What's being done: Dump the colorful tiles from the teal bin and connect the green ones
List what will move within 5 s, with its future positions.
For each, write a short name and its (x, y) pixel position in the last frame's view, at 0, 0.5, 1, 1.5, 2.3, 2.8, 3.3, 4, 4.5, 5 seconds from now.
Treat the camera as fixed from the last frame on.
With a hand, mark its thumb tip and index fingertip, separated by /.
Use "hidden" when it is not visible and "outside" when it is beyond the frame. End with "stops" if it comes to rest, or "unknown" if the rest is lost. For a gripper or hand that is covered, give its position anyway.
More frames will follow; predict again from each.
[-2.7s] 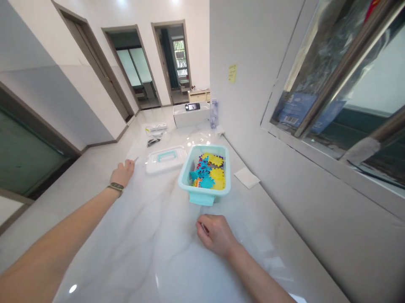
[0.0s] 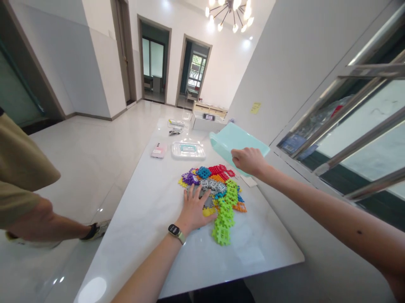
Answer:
teal plastic bin: (239, 147) (243, 137) (226, 146) stops
pile of colorful tiles: (215, 194) (215, 194) (212, 197) (216, 192) (211, 189) (211, 183) (212, 184) (211, 173) stops
green square tile: hidden hidden hidden hidden hidden hidden hidden hidden (210, 206) (192, 200)
left hand: (217, 217)/(211, 191) (202, 196)/(203, 186) (205, 190)/(193, 169) (216, 172)/(215, 156) (212, 212)/(210, 181) (212, 172)/(214, 160) (206, 206)/(206, 190) (218, 211)/(215, 191) (214, 214)/(215, 202) (193, 208)/(195, 194)
right hand: (237, 157)/(238, 160) (250, 138)/(251, 143) (218, 171)/(219, 166) (218, 165)/(216, 156) (217, 200)/(218, 181) (214, 170)/(213, 159) (228, 183)/(223, 174) (220, 188)/(219, 177) (225, 202)/(217, 194) (227, 202)/(222, 193)

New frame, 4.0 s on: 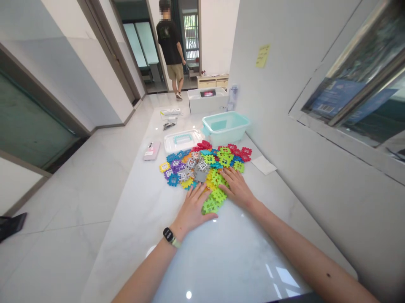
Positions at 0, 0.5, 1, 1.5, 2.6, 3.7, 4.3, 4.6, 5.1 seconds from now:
green square tile: hidden (205, 212) (179, 211) (196, 242) (195, 238) (195, 236) (175, 231) (178, 229) (183, 231)
green square tile: hidden (217, 202) (220, 200) (214, 238) (212, 238) (211, 236) (190, 227) (191, 226) (195, 228)
green square tile: hidden hidden (203, 211) (203, 211) (203, 211) (203, 210) (209, 213) (209, 214) (213, 228)
left hand: (217, 216)/(213, 191) (211, 222)/(211, 207) (182, 220)/(184, 202) (201, 261)/(202, 232) (202, 257)/(201, 230) (204, 248)/(207, 231) (180, 229)/(182, 214) (190, 241)/(190, 219) (194, 241)/(197, 222)
right hand: (220, 185)/(219, 171) (225, 205)/(213, 196) (225, 207)/(218, 196) (218, 250)/(210, 237) (216, 249)/(210, 238) (216, 217)/(204, 214) (216, 226)/(209, 216) (212, 226)/(204, 216) (216, 230)/(206, 228)

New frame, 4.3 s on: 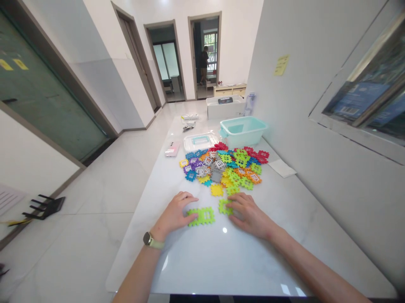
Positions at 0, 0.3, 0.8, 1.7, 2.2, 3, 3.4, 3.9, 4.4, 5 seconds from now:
green square tile: (193, 217) (196, 216) (201, 218) (204, 222) (205, 220) (204, 214) (208, 216) (212, 217) stops
green square tile: (207, 215) (208, 216) (212, 218) (214, 219) (214, 218) (214, 226) (212, 235) (214, 236) stops
green square tile: (225, 206) (225, 207) (229, 220) (227, 218) (228, 219) (223, 241) (216, 254) (215, 256) stops
green square tile: (233, 190) (233, 190) (233, 190) (233, 190) (233, 190) (232, 204) (231, 208) (228, 213) stops
left hand: (198, 216)/(200, 203) (206, 228)/(207, 209) (210, 229)/(213, 212) (215, 227)/(220, 216) (215, 226)/(219, 212) (205, 224)/(212, 221) (213, 227)/(210, 217) (215, 227)/(216, 216) stops
right hand: (231, 218)/(225, 208) (227, 217)/(221, 208) (232, 222)/(223, 218) (227, 227)/(223, 224) (227, 226)/(222, 212) (237, 211)/(227, 205) (235, 216)/(226, 210) (229, 223)/(224, 218) stops

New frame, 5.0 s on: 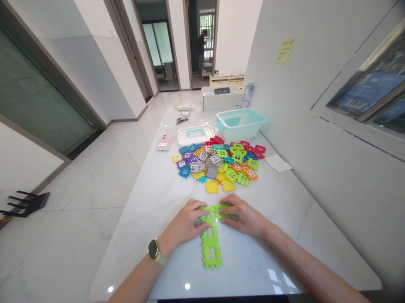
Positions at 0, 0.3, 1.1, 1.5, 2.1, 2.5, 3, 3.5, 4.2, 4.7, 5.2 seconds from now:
green square tile: (208, 215) (207, 215) (205, 213) (197, 208) (199, 210) (199, 207) stops
green square tile: (210, 236) (210, 235) (208, 233) (200, 226) (202, 228) (202, 224) stops
green square tile: (212, 257) (213, 256) (210, 252) (203, 245) (203, 246) (204, 243) stops
green square tile: (222, 211) (221, 212) (221, 212) (210, 206) (212, 207) (212, 204) stops
green square tile: hidden hidden (233, 175) (233, 175) (232, 182) (227, 214) (217, 220) (216, 220) (214, 220) stops
left hand: (210, 226)/(213, 216) (210, 225)/(214, 216) (206, 224)/(214, 215) (199, 215)/(204, 209) (203, 222)/(208, 213) (200, 220)/(208, 211) (206, 232)/(207, 208) (206, 232)/(208, 208) (206, 233)/(209, 208) (205, 231)/(212, 212) (202, 227)/(215, 216)
right hand: (222, 221)/(218, 217) (221, 222)/(218, 218) (220, 223)/(214, 212) (249, 188)/(242, 183) (231, 187)/(231, 185) (234, 223)/(226, 213) (226, 229)/(216, 227) (225, 230)/(215, 226) (222, 229)/(214, 227) (222, 229)/(212, 227) (221, 228)/(209, 224)

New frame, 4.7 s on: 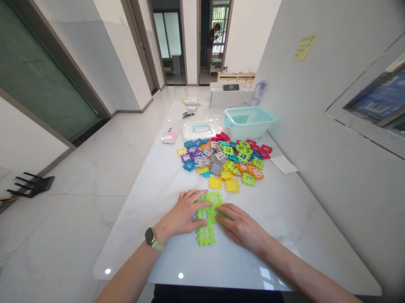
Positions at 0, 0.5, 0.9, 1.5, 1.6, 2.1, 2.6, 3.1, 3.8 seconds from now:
green square tile: (202, 199) (202, 199) (201, 200) (201, 199) (201, 199) (198, 205) (191, 234) hidden hidden
green square tile: (204, 216) (204, 216) (202, 215) (202, 215) (203, 215) (204, 222) (205, 233) stops
green square tile: (206, 236) (205, 233) (204, 233) (204, 233) (204, 233) (210, 239) (221, 233) stops
green square tile: (215, 198) (215, 197) (215, 197) (215, 197) (215, 197) (211, 199) (190, 214) stops
green square tile: (216, 213) (217, 212) (218, 213) (218, 213) (218, 214) (218, 214) (205, 215) stops
green square tile: (248, 179) (248, 179) (250, 179) (246, 195) (246, 196) (249, 192) (226, 215) (221, 215) (222, 214)
left hand: (207, 225)/(214, 207) (204, 220)/(217, 211) (204, 218)/(212, 206) (205, 229)/(212, 210) (204, 227)/(211, 212) (205, 236)/(216, 219) (210, 238)/(205, 216) (211, 238)/(207, 215) (215, 241)/(220, 217)
right hand: (223, 224)/(214, 221) (223, 223)/(211, 218) (251, 188)/(247, 181) (245, 200)/(243, 189) (246, 203)/(240, 189) (245, 195)/(246, 188) (227, 224)/(222, 213) (220, 222)/(213, 210) (222, 223)/(213, 209)

